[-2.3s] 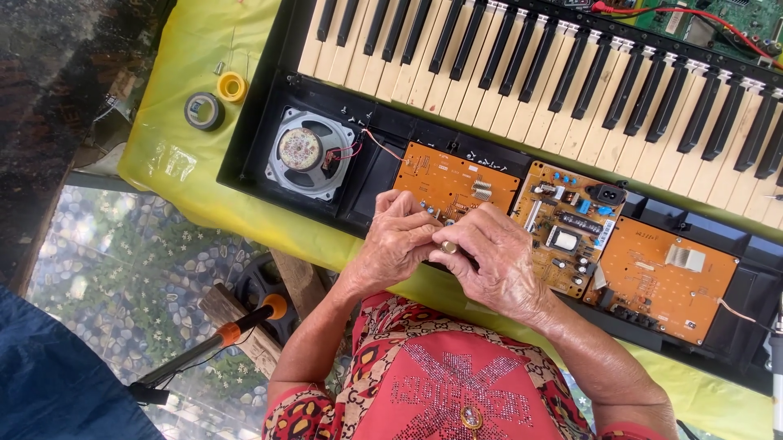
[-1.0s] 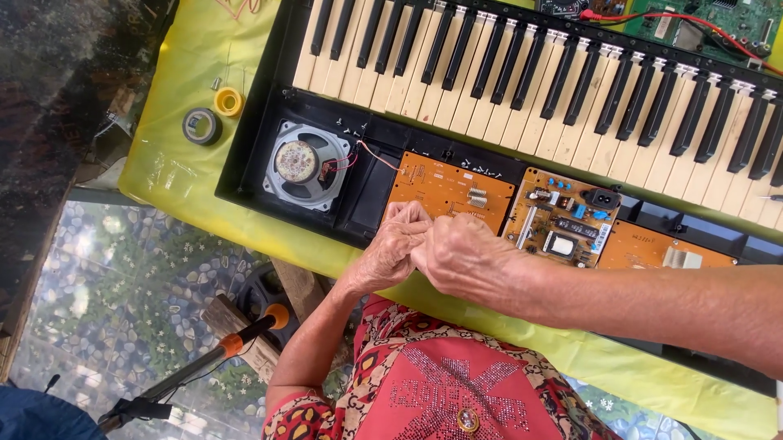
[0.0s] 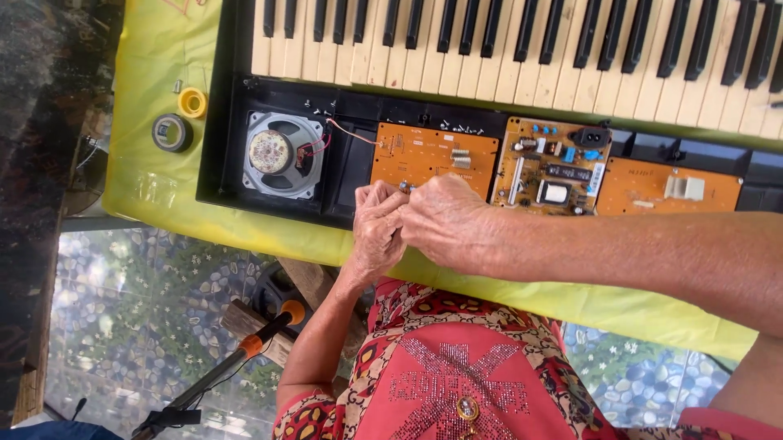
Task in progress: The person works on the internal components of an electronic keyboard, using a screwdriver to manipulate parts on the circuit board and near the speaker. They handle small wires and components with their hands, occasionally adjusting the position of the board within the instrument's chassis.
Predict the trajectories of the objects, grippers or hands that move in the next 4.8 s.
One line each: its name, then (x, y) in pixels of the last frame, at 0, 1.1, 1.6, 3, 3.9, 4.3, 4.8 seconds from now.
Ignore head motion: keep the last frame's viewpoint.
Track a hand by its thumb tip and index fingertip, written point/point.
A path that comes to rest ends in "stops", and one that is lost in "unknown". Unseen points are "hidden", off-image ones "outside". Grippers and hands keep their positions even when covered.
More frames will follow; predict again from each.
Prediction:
left hand: (418, 210)/(412, 225) (411, 241)/(403, 235) (386, 218)/(393, 234) (396, 218)/(404, 231) (408, 218)/(395, 234) (416, 221)/(410, 233) (407, 221)/(400, 227)
right hand: (427, 223)/(446, 231) (428, 235)/(437, 237) (429, 212)/(443, 225) (438, 225)/(461, 234) (425, 216)/(434, 224) (442, 238)/(454, 235) (408, 224)/(425, 227)

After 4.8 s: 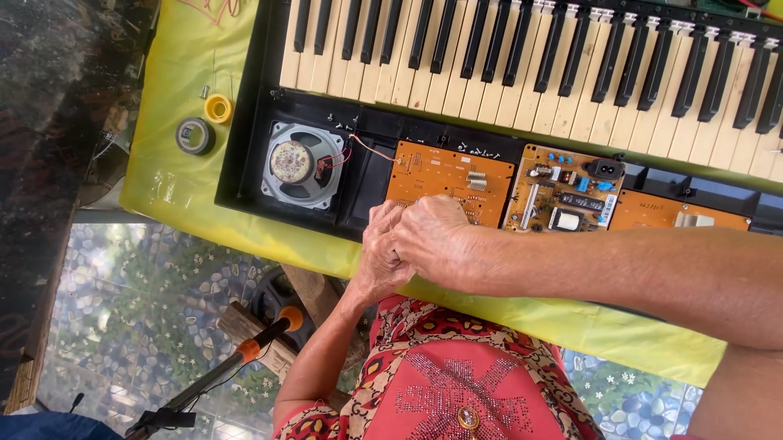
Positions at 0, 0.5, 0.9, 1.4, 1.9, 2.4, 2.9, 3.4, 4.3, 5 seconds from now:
left hand: (423, 239)/(416, 243) (432, 233)/(427, 241) (423, 229)/(414, 242) (431, 232)/(428, 240) (420, 237)/(416, 244) (430, 237)/(422, 247) (418, 231)/(413, 240) (423, 235)/(412, 244) (433, 241)/(429, 235) (421, 256)/(421, 249)
right hand: (422, 241)/(439, 245) (435, 263)/(449, 251) (428, 248)/(443, 248) (441, 256)/(451, 247) (420, 247)/(431, 247) (436, 258)/(442, 247) (416, 250)/(429, 249) (427, 255)/(428, 237) (449, 229)/(467, 239) (413, 238)/(426, 237)

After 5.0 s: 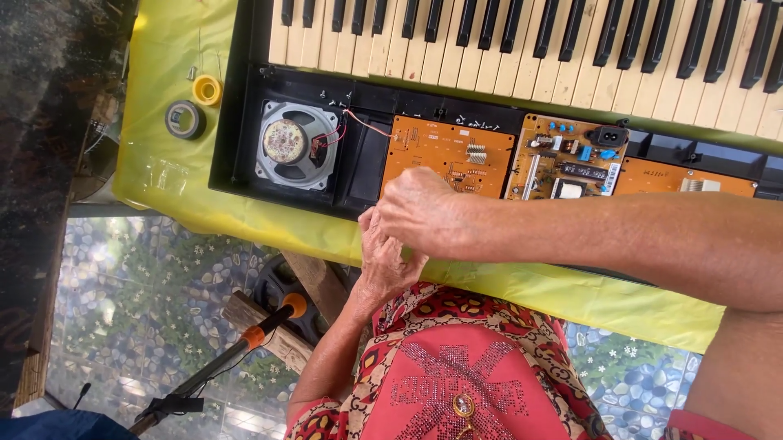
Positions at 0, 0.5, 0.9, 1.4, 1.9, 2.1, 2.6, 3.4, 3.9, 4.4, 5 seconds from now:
left hand: (421, 234)/(421, 227) (433, 216)/(424, 224) (433, 225)/(423, 230) (435, 226)/(430, 224) (427, 224)/(428, 230) (432, 230)/(427, 231) (413, 231)/(417, 238) (406, 245)/(410, 241) (408, 242)/(403, 243) (413, 229)/(424, 219) (418, 213)/(426, 220)
right hand: (413, 216)/(425, 215) (427, 217)/(437, 224) (438, 236)/(443, 233) (426, 233)/(443, 237) (428, 242)/(437, 234) (430, 239)/(437, 236) (404, 225)/(410, 227) (385, 308)/(384, 291) (362, 281)/(394, 280) (403, 243)/(427, 262) (423, 280)/(435, 273)

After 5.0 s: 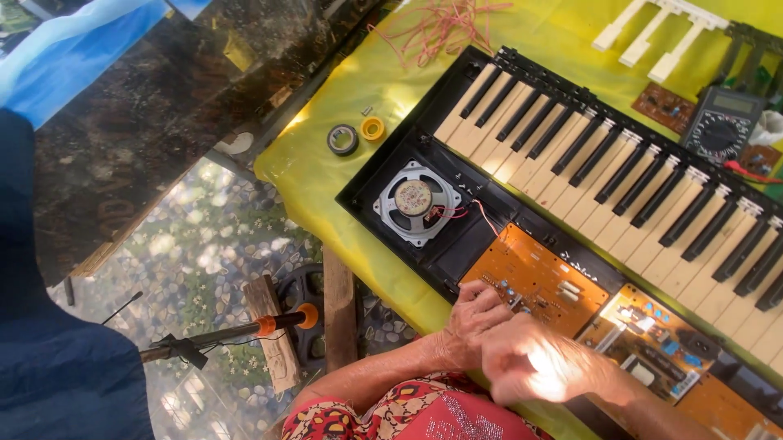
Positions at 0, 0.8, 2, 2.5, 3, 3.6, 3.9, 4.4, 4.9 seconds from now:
clear-handled screwdriver: hidden hidden hidden hidden (527, 366) (517, 359) (526, 359) (549, 362) (559, 372)
left hand: (510, 324)/(510, 332) (504, 331)/(502, 334) (504, 335)/(504, 336) (503, 339)/(509, 333) (509, 337)/(514, 330) (505, 337)/(507, 330) (518, 345)/(512, 336) (499, 348)/(502, 339) (503, 350)/(510, 336)
right hand: (495, 388)/(507, 387) (491, 336)/(492, 354) (492, 338)/(487, 342) (493, 347)/(490, 350) (525, 358)/(506, 339) (506, 352)/(506, 343) (506, 357)/(509, 347) (537, 365)/(542, 351) (546, 377)/(556, 368)

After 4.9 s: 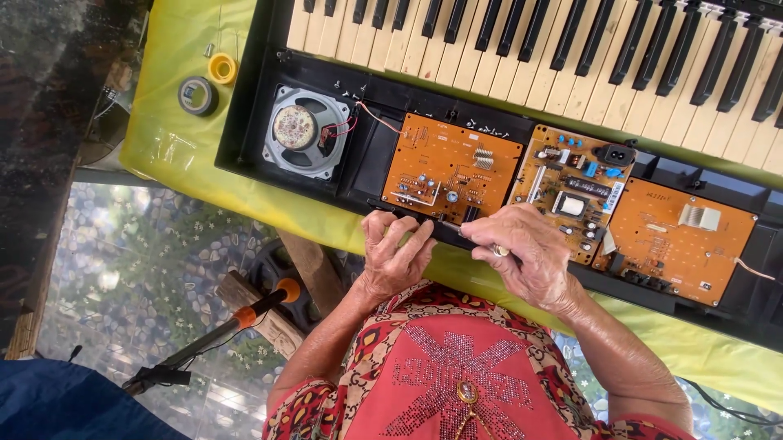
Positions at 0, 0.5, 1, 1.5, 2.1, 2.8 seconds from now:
clear-handled screwdriver: (475, 238) (469, 234) (470, 222) (496, 216) (512, 212) (508, 206)
left hand: (432, 241)/(434, 225) (432, 238)/(430, 232) (431, 238)/(428, 230) (429, 237)/(427, 229) (428, 237)/(429, 230) (418, 244)/(415, 223)
right hand: (466, 248)/(471, 236) (459, 245)/(462, 231) (457, 233)/(461, 217) (481, 222)/(487, 209) (502, 220)/(512, 207) (512, 207)/(520, 200)

